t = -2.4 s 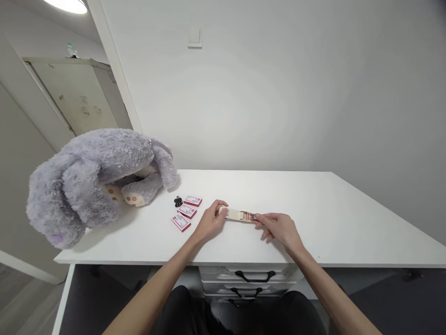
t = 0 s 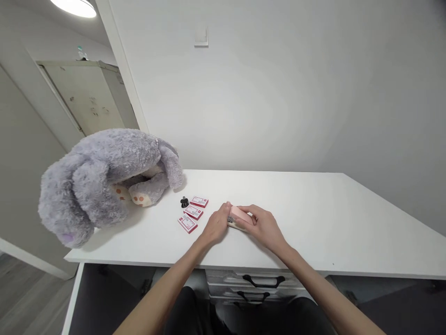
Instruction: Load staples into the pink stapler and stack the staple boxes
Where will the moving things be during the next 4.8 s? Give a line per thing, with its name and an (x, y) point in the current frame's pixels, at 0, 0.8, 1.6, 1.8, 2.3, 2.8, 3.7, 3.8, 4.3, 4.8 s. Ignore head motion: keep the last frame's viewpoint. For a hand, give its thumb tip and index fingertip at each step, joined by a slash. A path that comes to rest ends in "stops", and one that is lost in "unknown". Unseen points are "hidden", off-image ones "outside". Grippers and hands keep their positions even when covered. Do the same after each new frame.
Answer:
pink stapler: (240, 219) (237, 201) (207, 192) stops
left hand: (229, 204)/(237, 214) (220, 203)/(217, 202) (226, 212)/(218, 217) (226, 213)/(219, 218) (226, 218)/(216, 222) (230, 226)/(218, 232) (226, 232)/(215, 232) stops
right hand: (237, 218)/(236, 211) (237, 206)/(241, 210) (206, 196)/(213, 199) (213, 191)/(215, 193) (248, 208)/(246, 215) (262, 218)/(259, 228) stops

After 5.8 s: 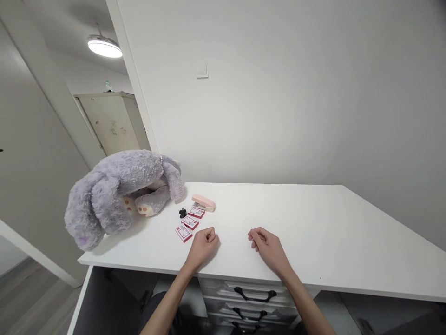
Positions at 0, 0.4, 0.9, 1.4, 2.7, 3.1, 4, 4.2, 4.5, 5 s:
pink stapler: (204, 203) (204, 203) (204, 203) (204, 203) (204, 203) (204, 203) (214, 203) (223, 211) (222, 221) (226, 226)
left hand: (216, 239)/(206, 241) (216, 239)/(207, 242) (216, 240)/(207, 244) (215, 240)/(207, 244) (215, 240)/(206, 244) (216, 242)/(207, 247) (216, 241)/(207, 246) (215, 236)/(207, 242) (213, 228)/(210, 222) (221, 230)/(221, 234)
right hand: (251, 230)/(249, 240) (251, 229)/(250, 240) (251, 232)/(249, 241) (251, 232)/(249, 241) (249, 231)/(248, 242) (237, 226)/(237, 234) (219, 209)/(220, 206) (230, 217)/(230, 213) (231, 228)/(229, 221) (228, 236)/(227, 228)

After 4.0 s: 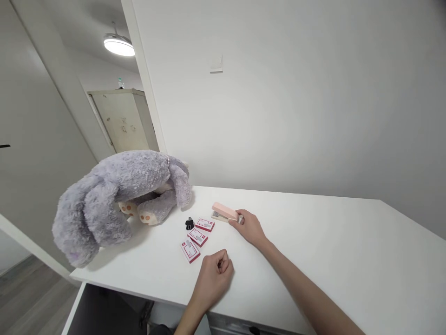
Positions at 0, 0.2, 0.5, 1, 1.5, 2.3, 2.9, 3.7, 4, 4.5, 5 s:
pink stapler: (226, 213) (238, 225) (238, 240) (243, 249) (245, 249) (246, 253) (254, 252) (252, 252) (257, 237) stops
left hand: (230, 265)/(220, 271) (229, 259)/(219, 266) (226, 248)/(223, 239) (237, 252)/(236, 255) (240, 256)/(238, 259) (248, 269)/(243, 258) (238, 264)/(237, 253) (232, 256)/(227, 241) (215, 243)/(214, 233) (202, 249)/(191, 231) (199, 259)/(187, 241)
right hand: (232, 221)/(233, 217) (246, 232)/(245, 227) (248, 248)/(244, 237) (244, 259)/(243, 247) (244, 258)/(242, 252) (250, 245)/(244, 244) (273, 219)/(268, 220) (268, 222)/(269, 234) (263, 229)/(265, 239) (258, 239)/(259, 243) (265, 232)/(260, 232)

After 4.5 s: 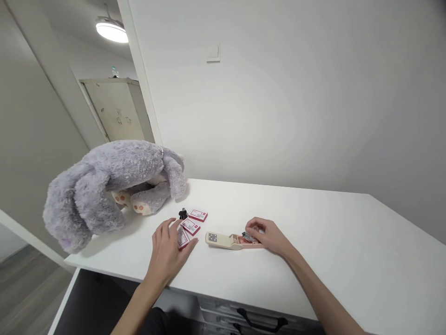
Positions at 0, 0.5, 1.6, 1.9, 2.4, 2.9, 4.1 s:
red and white staple box: (183, 238) (182, 243) (223, 246) (224, 245) (228, 242) (230, 248) (232, 256)
left hand: (193, 238)/(183, 222) (189, 247)/(178, 231) (225, 255)/(221, 239) (228, 253)/(224, 239) (222, 248)/(219, 236) (226, 250)/(222, 241) (223, 247)/(223, 239)
right hand: (247, 229)/(248, 233) (254, 223)/(249, 223) (241, 243)/(234, 242) (235, 247)/(228, 247) (237, 243)/(245, 239) (265, 223)/(256, 225) (263, 223)/(261, 226)

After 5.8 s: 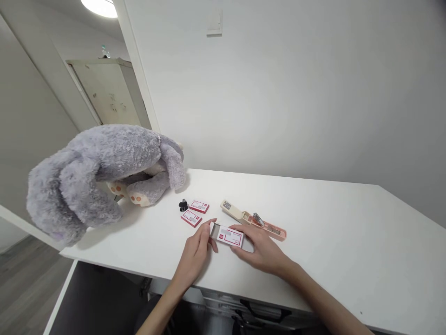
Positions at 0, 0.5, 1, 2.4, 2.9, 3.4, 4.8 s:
pink stapler: (252, 221) (252, 221) (252, 221) (252, 221) (252, 221) (252, 221) (242, 248)
red and white staple box: (228, 236) (231, 238) (232, 237) (233, 237) (226, 234) (185, 230) (183, 230)
left hand: (210, 226)/(216, 219) (219, 233)/(220, 219) (225, 239)/(225, 222) (221, 236)/(223, 225) (218, 238)/(219, 226) (175, 228)/(175, 214) (240, 248)/(236, 246)
right hand: (234, 247)/(228, 231) (233, 248)/(227, 230) (232, 248)/(225, 233) (236, 248)/(228, 232) (235, 251)/(229, 228) (250, 241)/(244, 233) (249, 235)/(250, 237)

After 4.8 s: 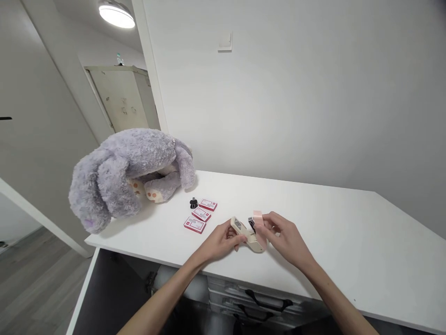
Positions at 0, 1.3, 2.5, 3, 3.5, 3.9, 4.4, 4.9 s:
pink stapler: (252, 233) (205, 191) (212, 191) stops
left hand: (249, 237)/(244, 237) (245, 230)/(244, 236) (260, 204)/(249, 204) (260, 211)/(252, 208) (257, 217)/(251, 213) (256, 219)/(253, 218) (254, 222)/(253, 223) (253, 222)/(253, 224)
right hand: (257, 225)/(257, 229) (205, 192)/(208, 186) (260, 201)/(273, 203) (260, 200)/(272, 203) (259, 202)/(272, 205) (260, 205)/(273, 208) stops

